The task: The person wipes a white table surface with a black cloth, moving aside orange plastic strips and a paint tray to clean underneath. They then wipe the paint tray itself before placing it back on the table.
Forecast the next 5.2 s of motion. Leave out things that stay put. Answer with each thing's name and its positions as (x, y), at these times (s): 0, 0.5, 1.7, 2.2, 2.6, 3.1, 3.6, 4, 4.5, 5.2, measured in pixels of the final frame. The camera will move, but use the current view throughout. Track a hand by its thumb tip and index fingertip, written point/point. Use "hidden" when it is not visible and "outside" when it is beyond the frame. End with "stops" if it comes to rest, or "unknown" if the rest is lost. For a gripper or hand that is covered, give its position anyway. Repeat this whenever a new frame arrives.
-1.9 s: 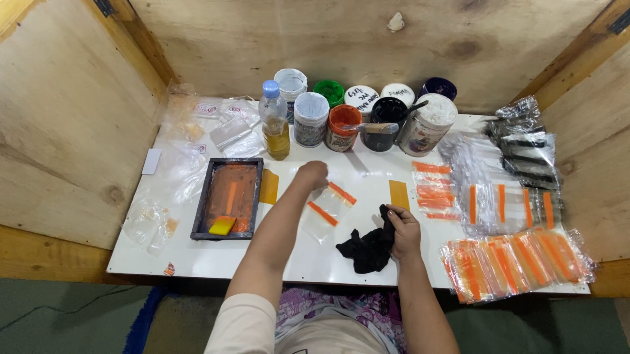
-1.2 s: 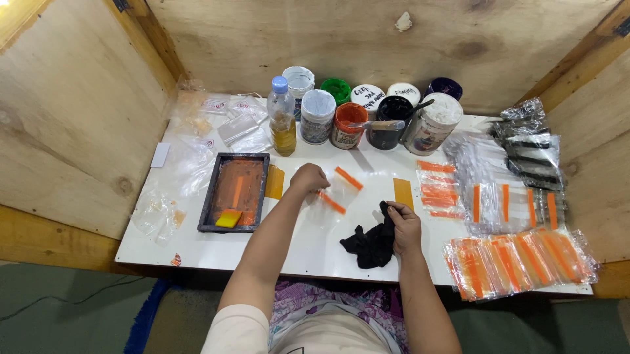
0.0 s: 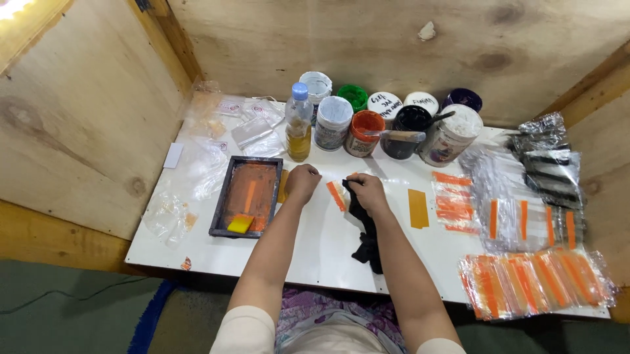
black cloth: (364, 228) (353, 219) (372, 238) (353, 210) (341, 195) (343, 195) (339, 193) (341, 196) (346, 204) (370, 242)
left hand: (320, 178)/(318, 175) (318, 180)/(319, 178) (339, 177)/(330, 164) stops
right hand: (350, 182)/(346, 174) (342, 178)/(337, 174) (371, 210)/(369, 206) (348, 181)/(344, 176) (340, 183)/(336, 180) (339, 184)/(335, 183) (336, 183)/(331, 183) (335, 188)/(330, 187) (339, 195)/(334, 193) (341, 200)/(338, 195)

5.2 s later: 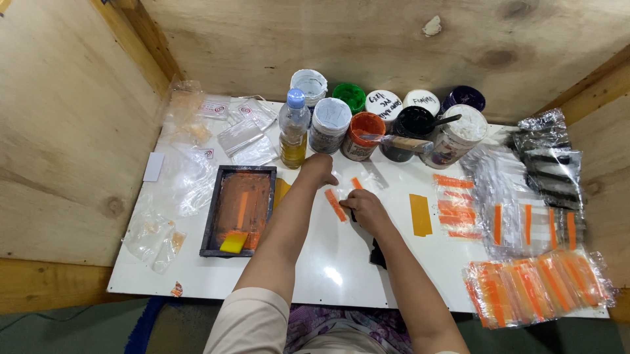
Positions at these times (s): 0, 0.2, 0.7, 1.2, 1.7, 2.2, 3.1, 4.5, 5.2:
black cloth: (375, 252) (375, 252) (373, 253) (375, 254) (376, 254) (383, 254) (365, 246) (397, 209) (377, 246)
clear plastic bag with two orange stripes: (348, 200) (348, 200) (348, 200) (348, 200) (348, 200) (348, 200) (350, 181) (349, 203) (391, 223)
left hand: (337, 185)/(329, 169) (336, 170)/(329, 167) (337, 189)/(330, 169) (336, 189)/(330, 168) (337, 189)/(330, 169) (337, 190)/(329, 171) (340, 176)/(338, 173) (334, 200)/(328, 198) (381, 212)/(379, 209)
right hand: (343, 208)/(340, 203) (350, 198)/(342, 195) (346, 197)/(336, 199) (347, 207)/(337, 208) (351, 212)/(342, 215) (364, 228)/(354, 229) (364, 258)/(360, 235) (388, 212)/(399, 196) (426, 211)/(431, 202)

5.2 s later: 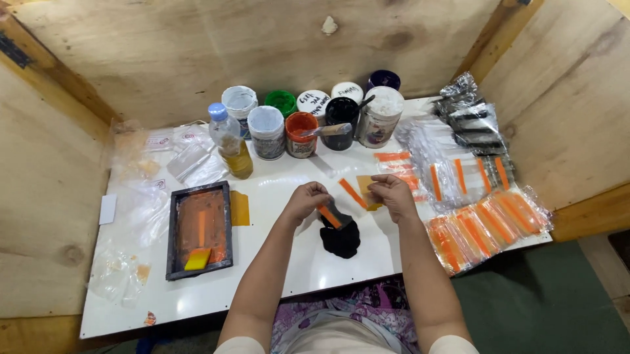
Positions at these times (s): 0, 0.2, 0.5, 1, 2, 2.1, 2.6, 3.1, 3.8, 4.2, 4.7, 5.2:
clear plastic bag with two orange stripes: (342, 205) (359, 179) (396, 148) (397, 154) (417, 136) (424, 138) (432, 139) (433, 137) (432, 137) (431, 135) (434, 137) (436, 142)
left hand: (330, 197)/(328, 194) (339, 174)/(336, 172) (328, 178)/(326, 177) (314, 189)/(315, 187) (303, 204)/(305, 201) (303, 205)/(304, 201) (303, 206)/(304, 201) (302, 208)/(303, 204) (302, 209)/(303, 204) (309, 202)/(311, 199) (420, 150)/(427, 146) (421, 145)/(431, 138)
right hand: (371, 186)/(374, 177) (391, 176)/(398, 172) (418, 174)/(420, 174) (409, 172)/(410, 174) (444, 127)/(451, 125) (456, 127)/(459, 127) (467, 134)/(472, 130) (451, 126)/(458, 121) (438, 138)/(442, 138) (433, 140)/(438, 138) (457, 152)/(442, 150) (456, 160)/(436, 158)

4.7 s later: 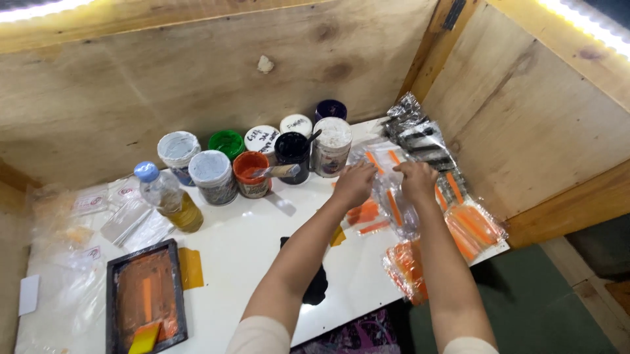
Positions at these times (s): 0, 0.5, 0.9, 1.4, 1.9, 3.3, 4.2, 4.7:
black cloth: (315, 283) (315, 283) (315, 283) (308, 277) (256, 267) (232, 348) (249, 243) (176, 286)
left hand: (372, 176)/(379, 171) (375, 168)/(383, 159) (375, 167)/(384, 157) (318, 242)/(320, 231) (277, 269)/(272, 241) (258, 320)/(245, 296) (237, 303)/(227, 284) (230, 299)/(236, 303)
right hand: (409, 172)/(394, 171) (408, 180)/(390, 180) (412, 182)/(391, 178) (343, 250)/(334, 238) (285, 271)/(277, 247) (272, 321)/(251, 301) (257, 220)/(256, 205) (209, 291)/(192, 277)

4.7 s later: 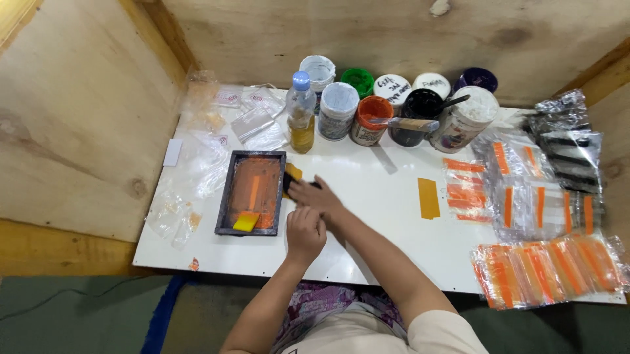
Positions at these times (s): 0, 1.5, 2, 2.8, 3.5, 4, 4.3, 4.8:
black cloth: (295, 184) (332, 195) (337, 185) (391, 187) (382, 189) (383, 175) hidden hidden
dark-framed paint tray (printing screen): (253, 193) (284, 202) (308, 197) (353, 197) (344, 198) (351, 182) (355, 178) (361, 182)
yellow squeegee: (245, 222) (281, 234) (308, 226) (347, 229) (342, 226) (349, 211) (353, 208) (357, 212)
left hand: (317, 219)/(320, 224) (303, 208)/(263, 176) (288, 205)/(281, 198) (327, 202)/(320, 187) (340, 239)/(341, 225) (358, 225)/(349, 209) (362, 220)/(354, 206) (367, 226)/(358, 213)
right hand: (296, 206)/(286, 189) (340, 195)/(335, 180) (340, 196)/(337, 180) (401, 185)/(395, 173) (383, 184)/(388, 172) (396, 176)/(384, 164) (376, 179)/(364, 172) (375, 170)/(373, 156)

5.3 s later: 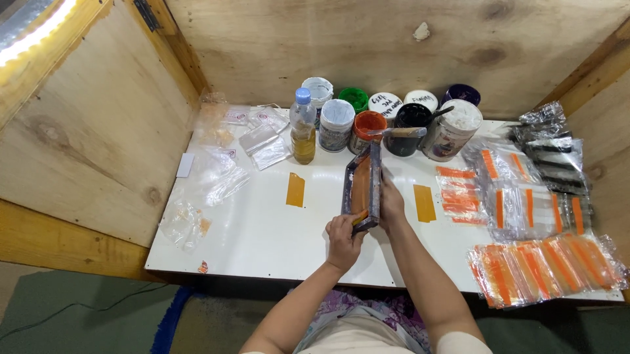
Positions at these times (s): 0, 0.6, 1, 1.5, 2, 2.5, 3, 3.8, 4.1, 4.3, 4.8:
black cloth: hidden hidden (358, 195) (332, 190) (345, 165) (367, 171) (371, 182) (345, 168) (325, 174) (342, 159) (328, 164)
dark-framed paint tray (printing screen): (362, 187) (364, 187) (347, 180) (344, 191) (341, 192) (340, 188) (340, 187) (334, 190) stops
left hand: (369, 229)/(360, 217) (370, 228)/(362, 217) (346, 216)/(344, 212) (324, 202)/(327, 197) (316, 195)/(320, 195) (323, 197)/(324, 196) (322, 197)/(323, 195) (315, 196)/(316, 195) stops
right hand: (365, 187)/(360, 182) (375, 167)/(372, 158) (356, 211)/(354, 192) (338, 205)/(330, 191) (347, 178)/(339, 171) (375, 184)/(366, 172) (375, 193)/(367, 184) (356, 178)/(341, 176) (332, 196)/(324, 185) (343, 178)/(334, 171) (336, 185)/(321, 174)

